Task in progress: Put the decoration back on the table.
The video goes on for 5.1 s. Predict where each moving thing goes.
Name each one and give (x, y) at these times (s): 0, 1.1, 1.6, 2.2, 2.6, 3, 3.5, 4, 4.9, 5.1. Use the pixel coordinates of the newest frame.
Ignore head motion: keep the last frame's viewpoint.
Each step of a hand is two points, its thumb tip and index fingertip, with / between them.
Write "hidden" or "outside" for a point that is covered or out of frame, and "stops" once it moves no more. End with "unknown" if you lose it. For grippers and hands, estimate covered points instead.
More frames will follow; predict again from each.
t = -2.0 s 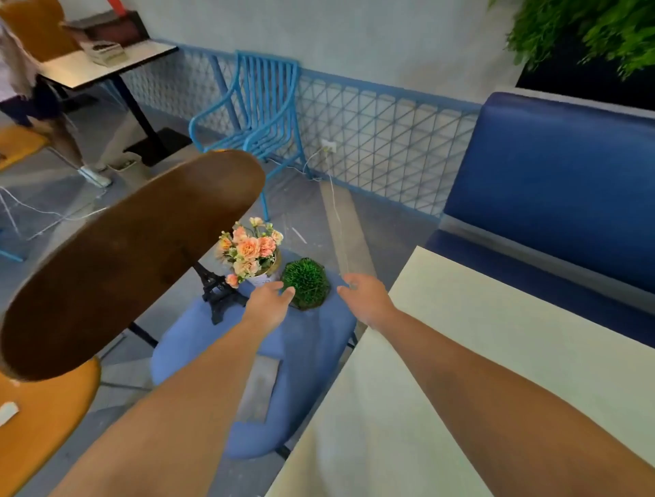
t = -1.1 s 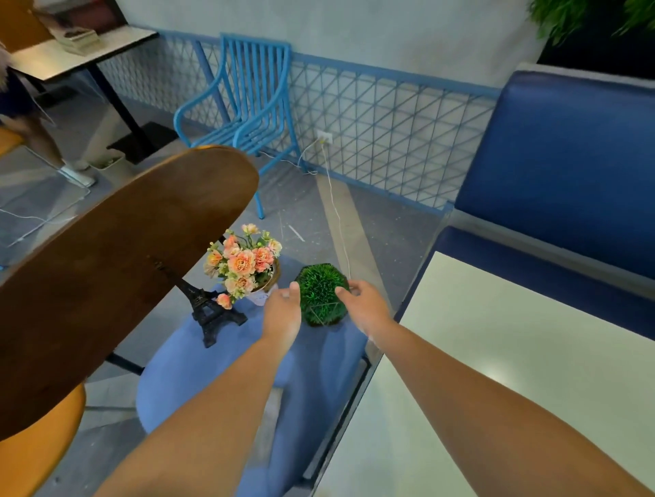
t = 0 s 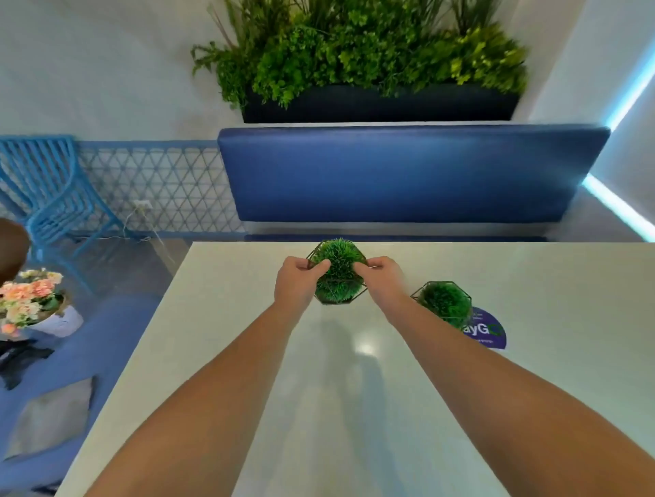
green plant in geometric wire frame: (337, 272) (509, 295) (496, 317) (480, 314) (478, 314) (486, 308) stops
green plant in geometric wire frame: (443, 305) (455, 310) stops
left hand: (329, 260)/(312, 266) (477, 313)/(437, 276) (484, 320)/(433, 282) (483, 318)/(432, 282) (485, 313)/(433, 281) (442, 286)/(400, 271) (297, 298)/(268, 291) (175, 310)/(149, 314) (32, 341)/(27, 349) (43, 335)/(33, 340)
right hand: (356, 261)/(364, 261) (568, 286)/(564, 289) (556, 311)/(552, 317) (540, 302)/(538, 305) (544, 297)/(541, 296) (500, 273)/(492, 267) (345, 280)/(340, 270) (216, 286)/(219, 273) (75, 312)/(92, 303) (74, 305)/(91, 297)

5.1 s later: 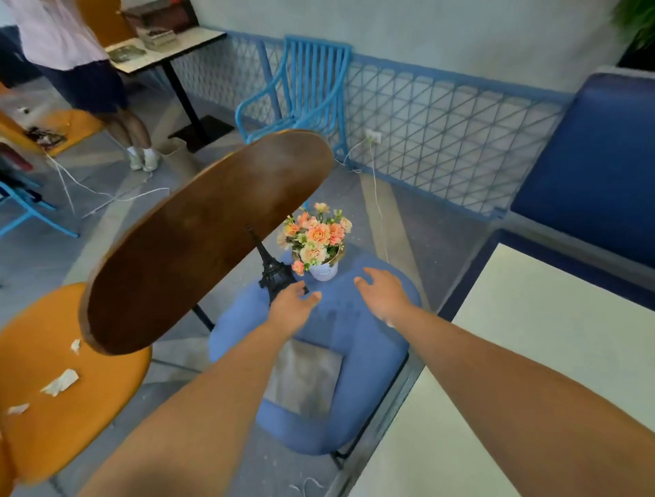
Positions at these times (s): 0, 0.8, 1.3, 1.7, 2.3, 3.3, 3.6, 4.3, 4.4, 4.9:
white pot of peach flowers: (317, 242) (318, 241) (358, 232) (519, 267) outside hidden hidden hidden hidden hidden
left hand: (321, 291)/(305, 284) (328, 265)/(310, 253) (372, 257)/(341, 248) (544, 317)/(493, 275) outside outside outside outside outside outside
right hand: (358, 274)/(366, 264) (336, 247)/(334, 244) (376, 254)/(372, 243) (538, 307)/(529, 284) outside unknown

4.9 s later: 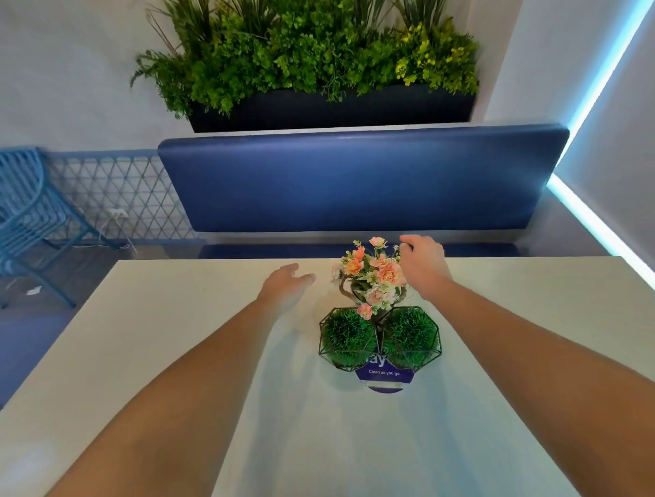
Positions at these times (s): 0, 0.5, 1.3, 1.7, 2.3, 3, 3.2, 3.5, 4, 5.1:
black Eiffel Tower model: outside outside outside outside outside outside outside (41, 336) (174, 335) (361, 378)
left hand: (312, 272)/(296, 263) (183, 273)/(170, 269) outside outside outside outside outside outside (117, 328)/(121, 317) (347, 398)/(346, 374)
right hand: (408, 242)/(399, 235) (252, 250)/(249, 249) outside outside outside outside outside (9, 363)/(18, 327) (139, 375)/(145, 343) (349, 425)/(359, 403)

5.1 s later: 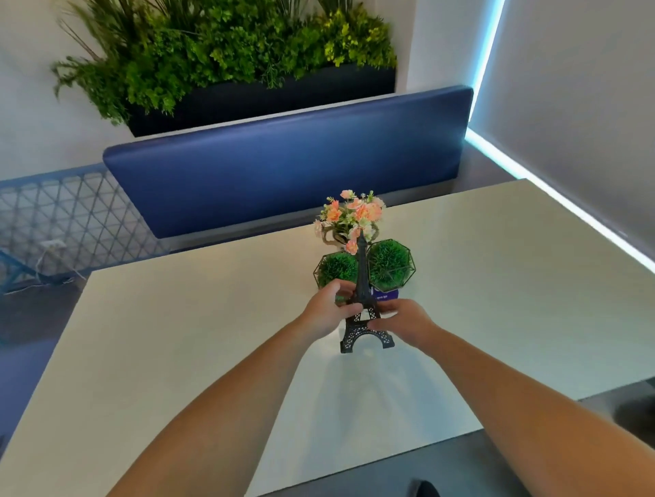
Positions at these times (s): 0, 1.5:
left hand: (362, 304)/(356, 289) (384, 300)/(375, 289)
right hand: (368, 325)/(371, 311) (395, 313)/(389, 302)

